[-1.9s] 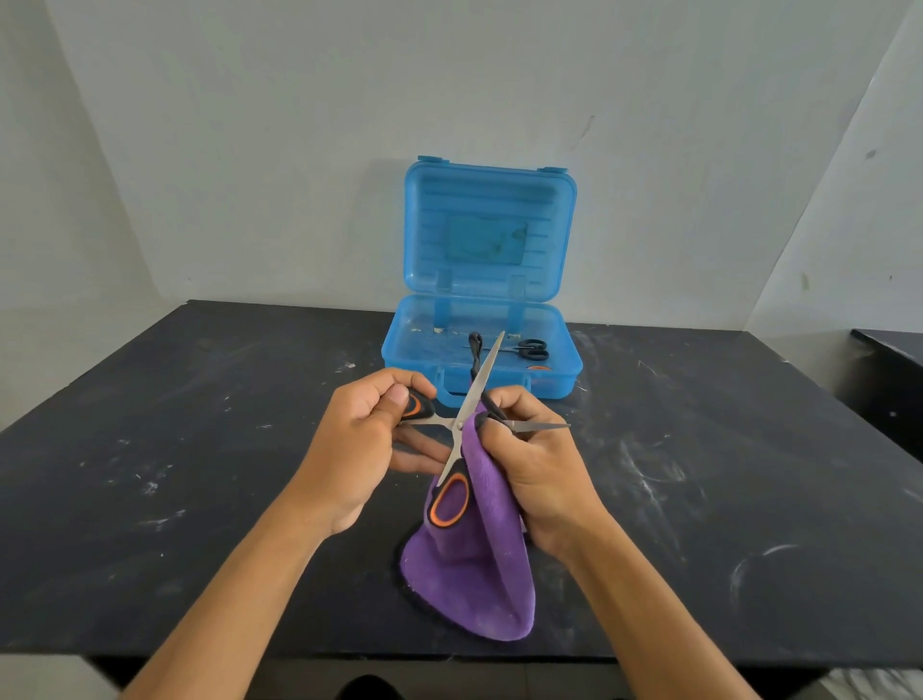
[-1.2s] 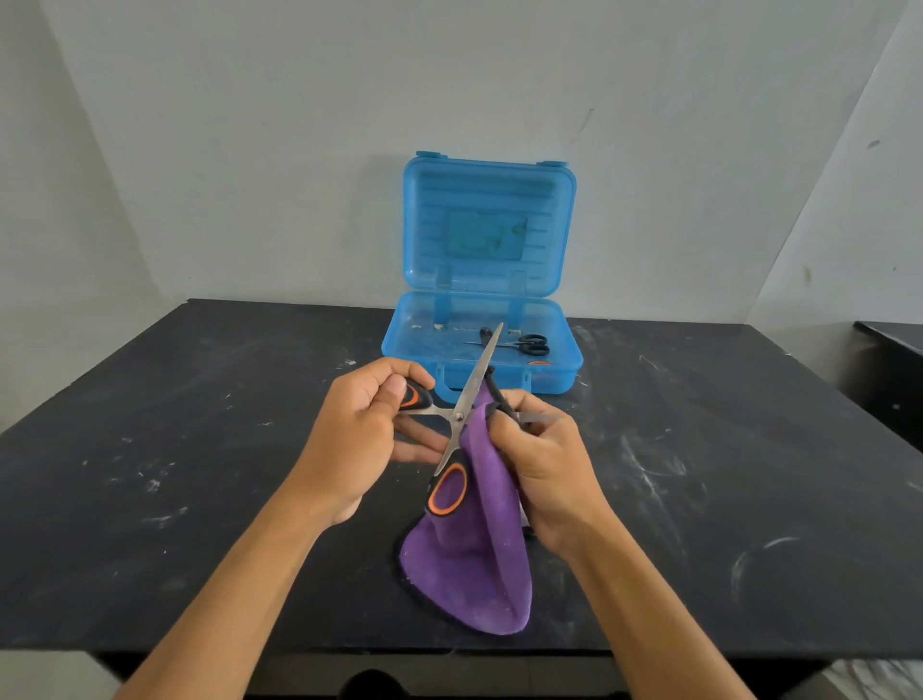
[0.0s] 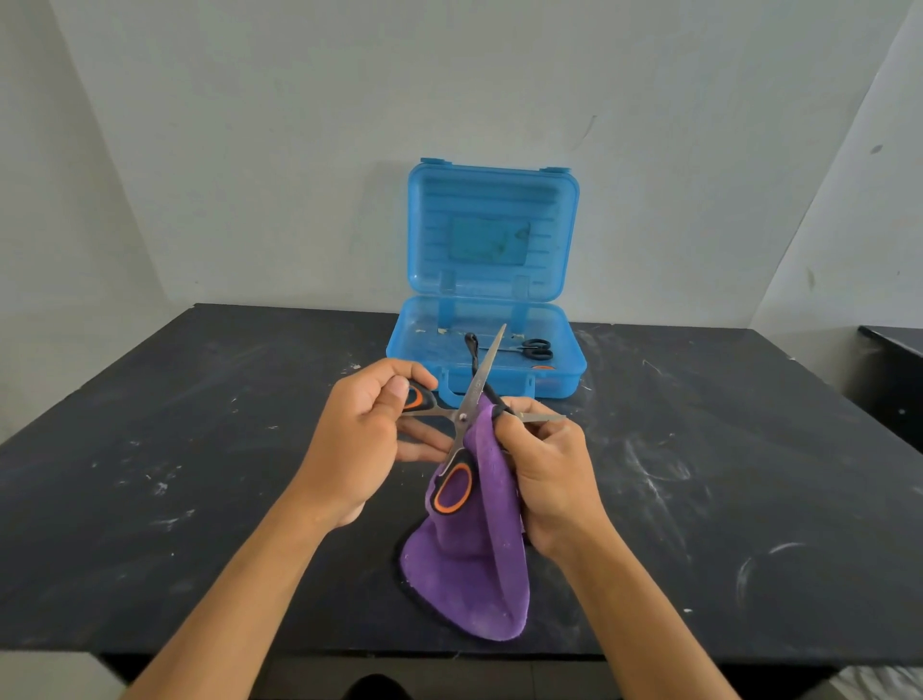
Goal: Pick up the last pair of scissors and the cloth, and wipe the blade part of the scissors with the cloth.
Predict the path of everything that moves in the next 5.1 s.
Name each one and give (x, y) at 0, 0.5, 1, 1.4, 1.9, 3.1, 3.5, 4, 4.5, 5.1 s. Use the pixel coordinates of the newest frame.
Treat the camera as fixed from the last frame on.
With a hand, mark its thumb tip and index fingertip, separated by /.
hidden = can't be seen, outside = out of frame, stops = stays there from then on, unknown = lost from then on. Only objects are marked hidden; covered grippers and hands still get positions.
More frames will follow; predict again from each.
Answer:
scissors with orange and black handles: (463, 417) (459, 423) (453, 419) (447, 417) (434, 420) (458, 432) (461, 431) (461, 441) (461, 427) (461, 426)
purple cloth with black trim: (473, 534) (479, 537) (482, 535) (489, 532) (524, 511) (509, 538) (498, 539) (490, 548) (494, 553) (497, 561)
left hand: (398, 378)/(435, 391) (396, 383)/(432, 396) (389, 378)/(425, 391) (383, 376)/(421, 391) (380, 368)/(415, 389) (428, 360)/(463, 361) (449, 381)/(447, 367) (448, 384)/(454, 389) (452, 372)/(458, 383) (442, 369)/(454, 368)
right hand: (483, 416)/(473, 427) (491, 424)/(482, 431) (508, 421)/(505, 432) (524, 419)/(514, 421) (539, 386)/(531, 386) (463, 432)/(460, 433) (471, 434)/(463, 444) (474, 447)/(475, 467) (474, 428)/(475, 459) (491, 456)/(490, 484)

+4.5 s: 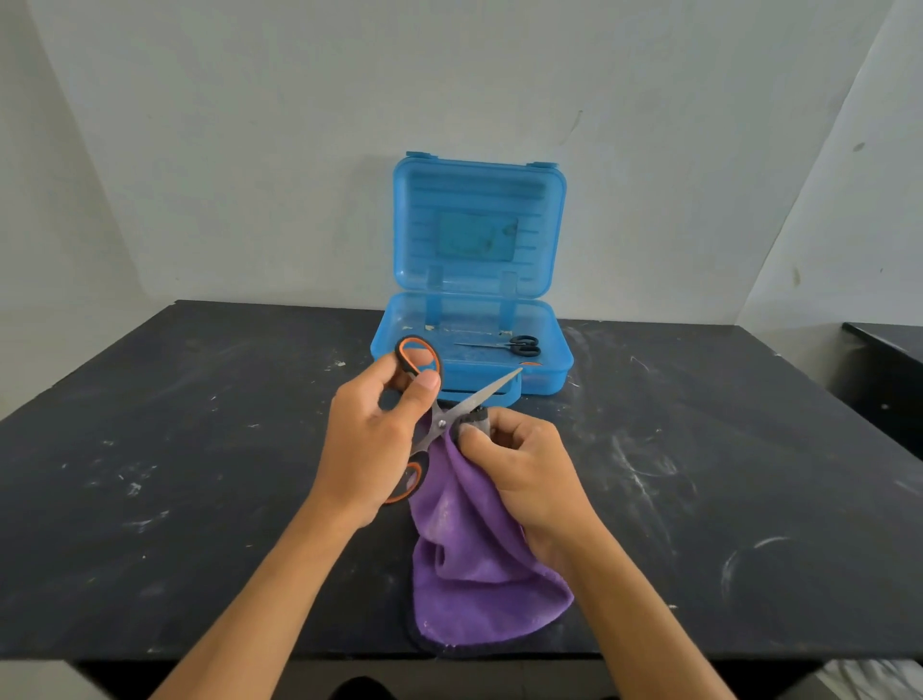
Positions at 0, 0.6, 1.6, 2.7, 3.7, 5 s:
scissors with orange and black handles: (441, 423) (442, 422) (415, 409) (427, 387) (459, 412) (452, 427)
purple cloth with black trim: (475, 551) (478, 559) (479, 569) (504, 471) (470, 509) (464, 523)
left hand: (432, 366)/(439, 378) (422, 363)/(434, 362) (392, 353)/(408, 355) (401, 334)/(419, 341) (447, 352)/(457, 350) (441, 369)/(447, 367)
right hand: (455, 424)/(456, 455) (472, 452)/(472, 481) (484, 486)/(488, 510) (565, 358)/(542, 361) (485, 388)/(465, 418) (473, 405)/(458, 447)

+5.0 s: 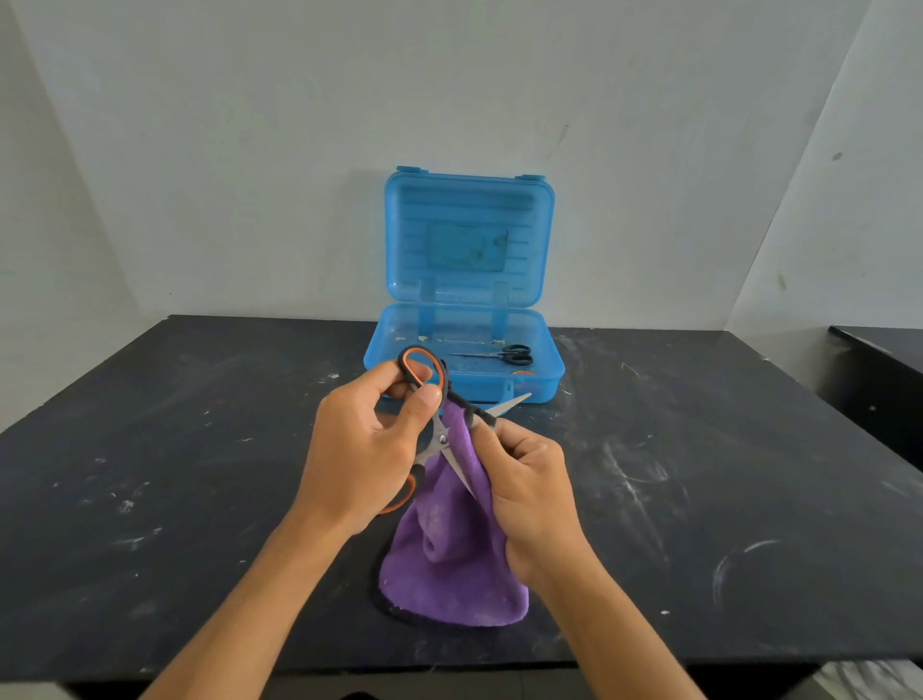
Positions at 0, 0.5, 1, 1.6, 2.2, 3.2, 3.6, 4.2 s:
purple cloth with black trim: (456, 534) (465, 534) (507, 514) (489, 528) (463, 531) (449, 541) (448, 545) (452, 553)
left hand: (431, 382)/(437, 379) (435, 385)/(441, 379) (412, 381)/(417, 375) (428, 380)/(435, 376) (430, 369)/(433, 362) (441, 381)/(441, 377) (433, 380)/(434, 377) (439, 393)/(442, 387)
right hand: (463, 416)/(449, 458) (492, 409)/(479, 454) (560, 379)/(537, 392) (507, 393)/(532, 398) (496, 418)/(495, 394) (462, 435)/(448, 433) (456, 455)/(448, 446) (455, 442)/(450, 452)

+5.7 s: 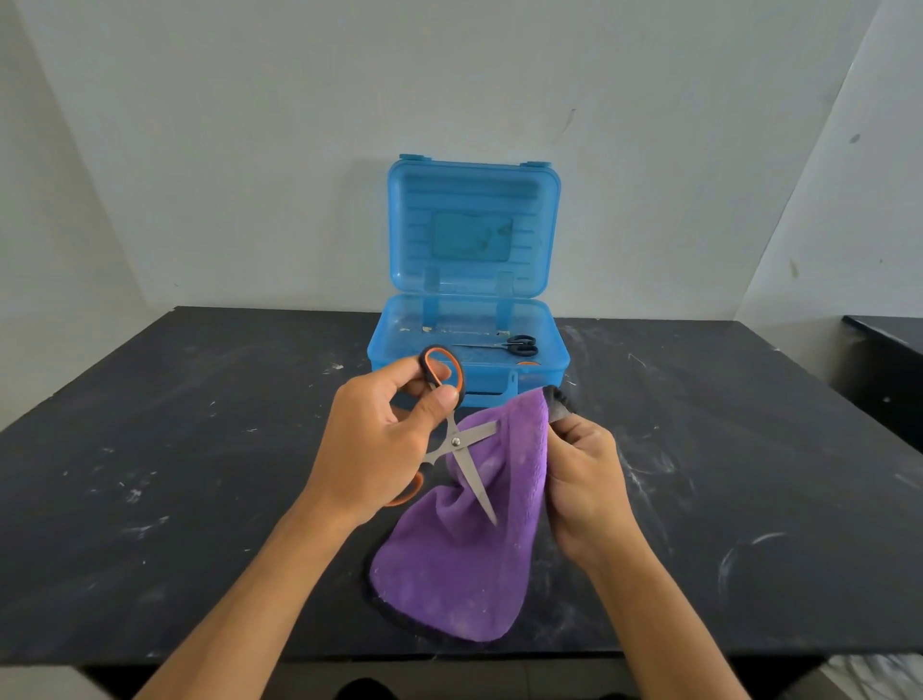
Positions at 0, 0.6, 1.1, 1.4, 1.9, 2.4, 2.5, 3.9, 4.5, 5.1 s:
scissors with orange and black handles: (456, 442) (420, 415) (468, 427) (463, 424) (450, 412) (456, 394) (467, 386) (464, 413) (461, 415) (470, 420)
purple cloth with black trim: (472, 528) (516, 510) (491, 539) (489, 542) (492, 540) (496, 535) (500, 534) (485, 541) (496, 528) (495, 539)
left hand: (448, 382)/(450, 375) (400, 360)/(413, 382) (460, 372)/(463, 371) (448, 368)/(454, 370) (429, 357)/(436, 371) (413, 355)/(389, 312) (383, 371)/(391, 305) (410, 385)/(441, 402) (407, 385)/(436, 402) (415, 389)/(442, 403)
right hand: (510, 415)/(498, 425) (542, 429)/(542, 431) (477, 442)/(470, 458) (479, 440)/(470, 462) (491, 446)/(480, 463) (500, 434)/(490, 461) (509, 426)/(505, 458) (486, 403)/(476, 407) (533, 389)/(522, 396) (525, 402)/(508, 428)

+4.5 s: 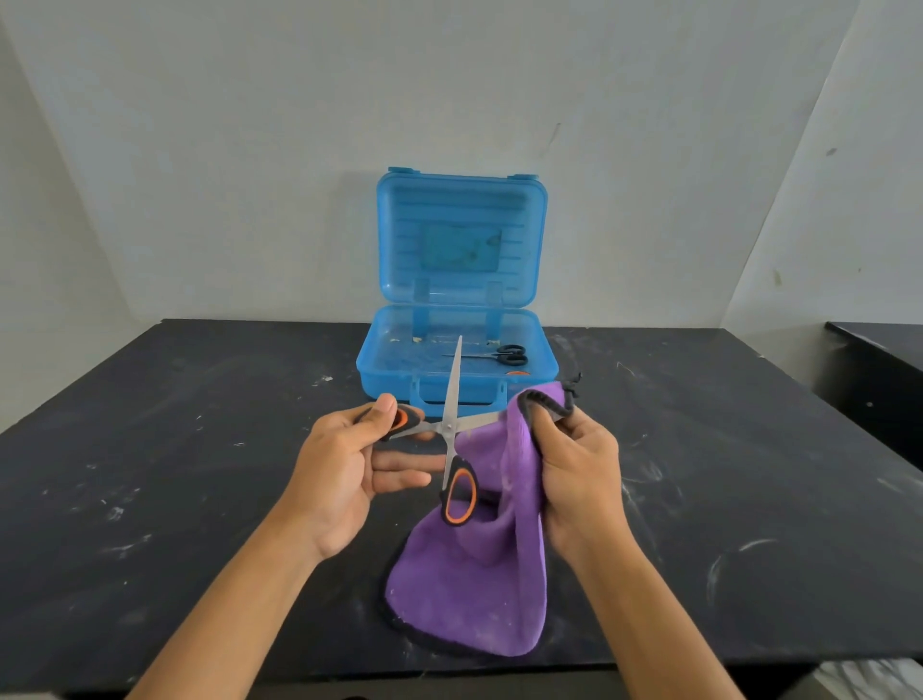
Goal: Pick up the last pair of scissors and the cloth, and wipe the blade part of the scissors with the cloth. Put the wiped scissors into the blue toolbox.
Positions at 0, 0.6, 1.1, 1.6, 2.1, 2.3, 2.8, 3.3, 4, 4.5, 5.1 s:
scissors with orange and black handles: (448, 427) (457, 432) (443, 457) (460, 473) (472, 483) (472, 478) (453, 469) (442, 400) (446, 390) (457, 376) (430, 391)
purple cloth with black trim: (483, 541) (481, 553) (516, 518) (502, 540) (505, 540) (505, 537) (521, 503) (551, 525) (566, 537) stops
left hand: (394, 398)/(424, 414) (402, 402)/(430, 415) (405, 402)/(424, 430) (441, 407)/(444, 441) (453, 411)/(456, 440) (449, 411)/(455, 437) (423, 406)/(432, 438) (393, 375)/(413, 388) (404, 410)/(411, 405) (435, 417)/(427, 381) (394, 403)/(402, 381)
right hand: (520, 400)/(510, 407) (512, 413)/(496, 439) (504, 393)/(492, 431) (466, 413)/(465, 459) (468, 418)/(461, 432) (471, 401)/(461, 412) (527, 364)/(520, 367) (573, 434)/(580, 406) (483, 407)/(484, 388) (453, 411)/(465, 411) (475, 413)/(470, 386)

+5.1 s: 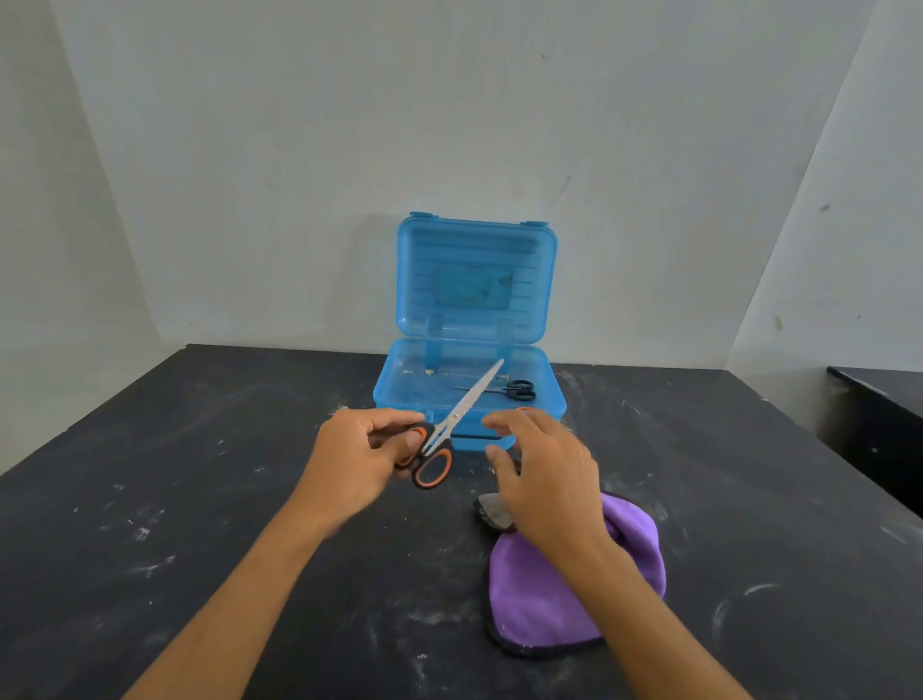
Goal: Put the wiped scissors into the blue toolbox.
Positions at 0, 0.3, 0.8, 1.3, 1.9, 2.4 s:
scissors with orange and black handles: (447, 426) (436, 456) (448, 395) (441, 383) (438, 396) (439, 397)
left hand: (413, 436)/(421, 415) (402, 439)/(421, 426) (422, 393)/(416, 357) (408, 362)/(399, 338) stops
right hand: (489, 448)/(485, 423) (494, 451)/(479, 448) (491, 395)/(478, 395) (468, 377)/(461, 379) (468, 394)/(453, 399) (463, 393)/(450, 395)

